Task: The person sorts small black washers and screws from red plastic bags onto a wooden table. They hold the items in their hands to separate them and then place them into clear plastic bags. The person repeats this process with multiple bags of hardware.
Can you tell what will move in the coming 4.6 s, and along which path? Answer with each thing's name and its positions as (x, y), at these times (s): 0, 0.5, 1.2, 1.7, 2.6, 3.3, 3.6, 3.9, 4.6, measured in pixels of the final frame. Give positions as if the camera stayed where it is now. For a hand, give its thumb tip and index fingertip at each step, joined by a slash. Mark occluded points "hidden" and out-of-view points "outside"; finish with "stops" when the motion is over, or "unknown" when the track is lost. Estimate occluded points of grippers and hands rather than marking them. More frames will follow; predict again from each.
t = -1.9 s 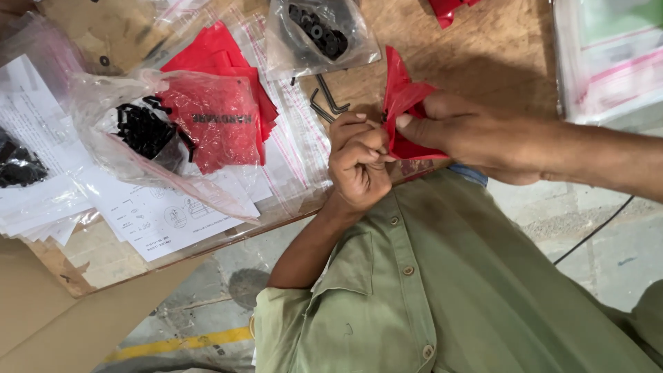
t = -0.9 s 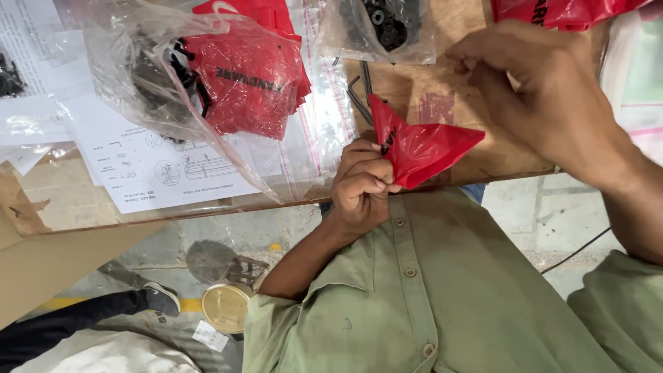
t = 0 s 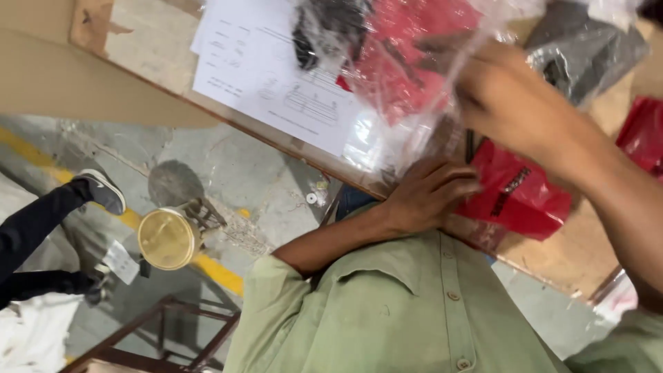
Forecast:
red plastic hardware pouch: (515, 192) (522, 206) stops
clear plastic bag of black screws: (388, 57) (425, 48) (415, 60) (420, 54) (407, 62) (401, 59) (405, 62) (412, 73) (412, 73)
handful of black screws: hidden hidden hidden hidden (388, 45) (390, 36) (401, 42) (523, 108) (557, 162)
left hand: (456, 198)/(479, 188) (471, 207)/(481, 198) (482, 197)/(495, 191) (472, 196)/(483, 187) (471, 195)/(482, 187) (468, 193)/(478, 187) (464, 198)/(470, 194) (491, 197)/(498, 177) (516, 116)/(583, 96)
right hand: (465, 97)/(418, 62) (344, 45)/(336, 44) (370, 19)/(359, 35) outside/(379, 9) outside/(370, 19) outside (399, 1)/(380, 31) (519, 42)/(510, 85) outside/(622, 171)

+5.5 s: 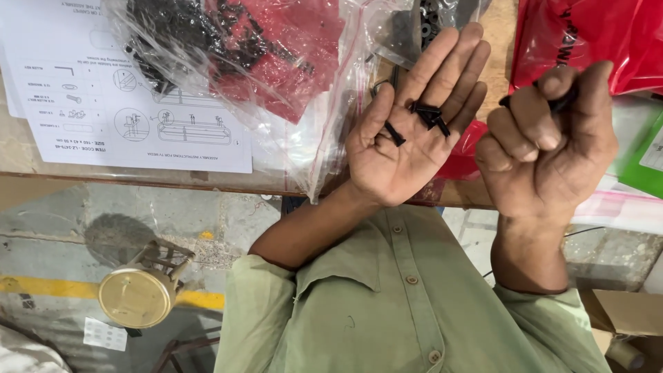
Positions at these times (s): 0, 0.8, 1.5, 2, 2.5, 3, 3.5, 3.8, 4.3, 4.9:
handful of black screws: (421, 119) (415, 120) (417, 122) (414, 129) (418, 134) (416, 134) (408, 130) (412, 130) (406, 133) (412, 140)
few black screws: (554, 102) (512, 145) (474, 185) (481, 135) (485, 142) (490, 150) (495, 157) (496, 149) (503, 151) (504, 154)
left hand: (388, 79)/(453, 30) (386, 80)/(450, 44) (387, 84)/(449, 48) (381, 84)/(445, 48) (382, 87)/(447, 51) (378, 83)/(444, 51) (379, 86)/(435, 50) (381, 88)/(434, 50) (374, 86)/(429, 57) (383, 94)/(439, 63)
right hand: (615, 75)/(555, 117) (419, 153)/(412, 115) (469, 142)/(424, 152) (565, 110)/(520, 129) (505, 148)/(489, 135) (452, 157)/(449, 135) (574, 138)/(489, 122) (605, 149)/(532, 152) (627, 148)/(516, 102) (634, 159)/(522, 104)

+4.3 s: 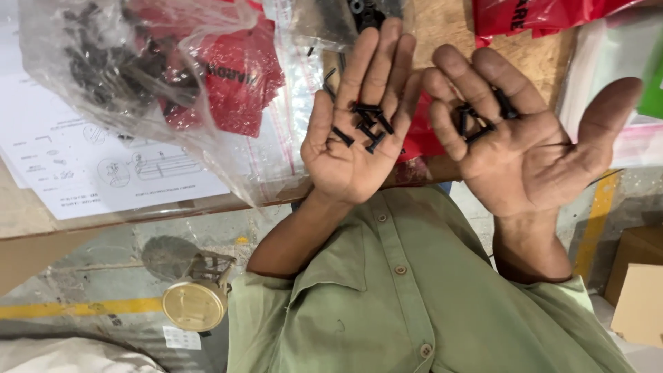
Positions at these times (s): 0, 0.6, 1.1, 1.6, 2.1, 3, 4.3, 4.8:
handful of black screws: (366, 123) (375, 129) (392, 139) (390, 146) (402, 143) (399, 139) stops
few black screws: (479, 117) (480, 121) (457, 131) (444, 129) (458, 106) (477, 89) (468, 92) (470, 91)
left hand: (316, 85)/(369, 35) (329, 90)/(384, 38) (353, 105)/(408, 91) (358, 104)/(416, 82) (363, 109)/(410, 104) (354, 103)/(414, 58) (360, 120)/(414, 53) (374, 134)/(415, 54)
right hand: (633, 80)/(478, 59) (644, 92)/(486, 60) (619, 99)/(458, 70) (599, 90)/(450, 77) (602, 57)/(460, 38) (627, 98)/(503, 61) (494, 136)/(499, 23) (497, 133)/(499, 23)

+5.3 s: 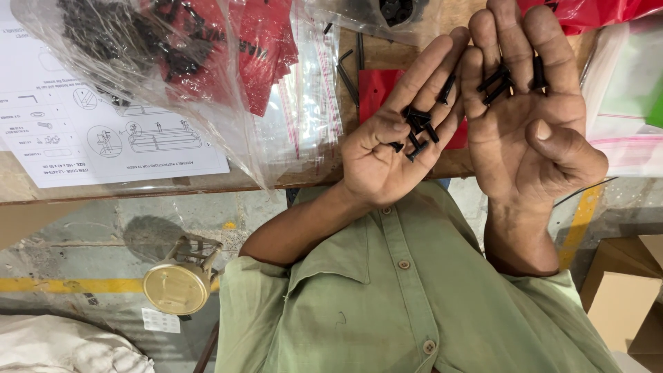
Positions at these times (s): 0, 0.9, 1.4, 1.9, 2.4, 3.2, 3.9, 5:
clear plastic bag of black screws: (155, 44) (155, 44) (155, 44) (155, 44) (155, 44) (155, 44) (155, 44) (233, 17)
handful of black screws: (416, 126) (420, 128) (419, 129) (419, 128) (418, 127) (418, 132) (393, 125) (373, 124)
left hand: (403, 130)/(444, 39) (402, 145)/(441, 42) (400, 146)/(440, 42) (399, 145)/(441, 41) (400, 144)/(441, 41) (428, 116)/(435, 51) (371, 82)/(415, 67) (369, 95)/(391, 104)
right hand: (543, 131)/(545, 10) (557, 120)/(535, 22) (609, 99)/(534, 32) (609, 99)/(534, 29) (610, 97)/(532, 28) (627, 95)/(527, 52) (479, 179)/(372, 112) (249, 34)/(195, 8)

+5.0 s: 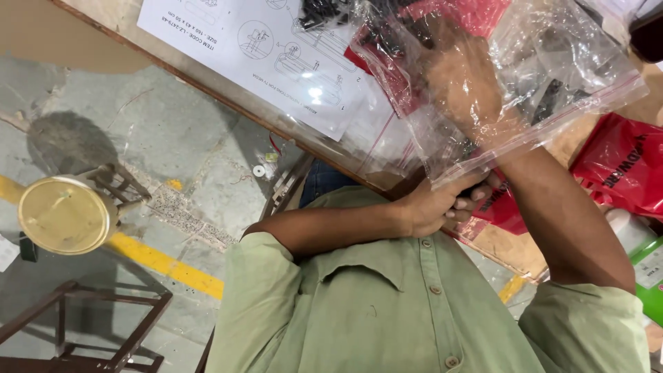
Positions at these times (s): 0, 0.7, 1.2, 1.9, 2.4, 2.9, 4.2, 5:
red plastic hardware pouch: (503, 207) (503, 207) (503, 207) (503, 207) (503, 207) (503, 207) (518, 213) (515, 224)
clear plastic bag of black screws: (466, 67) (450, 68) (517, 17) stops
handful of black screws: (469, 192) (455, 198) (447, 181) (471, 191) (485, 193) (593, 251) (523, 280) (525, 293)
left hand: (485, 171)/(492, 187) (470, 173)/(477, 187) (443, 156)/(484, 151) (471, 159)/(510, 154) (473, 164)/(494, 190) (632, 257)/(646, 250) (480, 240)/(502, 225) (481, 261)/(499, 250)
right hand: (419, 74)/(403, 30) (416, 72)/(401, 38) (504, 150)/(493, 132) (513, 196)/(525, 184) (598, 229)/(590, 206) (578, 242)/(559, 206) (545, 260)/(505, 243) (539, 273)/(508, 261)

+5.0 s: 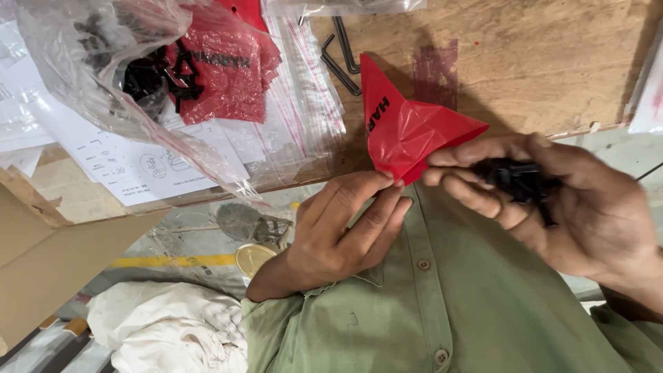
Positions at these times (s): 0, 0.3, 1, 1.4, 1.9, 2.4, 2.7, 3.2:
red plastic hardware pouch: (412, 126) (404, 102) (393, 84) (397, 74) (417, 83) (414, 97) (420, 102) (403, 75)
handful of black screws: (520, 181) (475, 147) hidden hidden hidden hidden hidden hidden
left hand: (403, 199)/(395, 184) (408, 166)/(411, 153) (412, 138)/(423, 121) (408, 132)/(412, 110) (390, 134)/(387, 121) (378, 136)/(376, 118) (427, 195)/(346, 75) (389, 102)/(406, 83)
right hand: (536, 134)/(465, 157) (487, 107)/(448, 115) (448, 76)/(408, 79) (459, 59)/(409, 65) (448, 109)/(410, 83) (450, 149)/(429, 124) (446, 144)/(438, 130) (442, 131)/(456, 110)

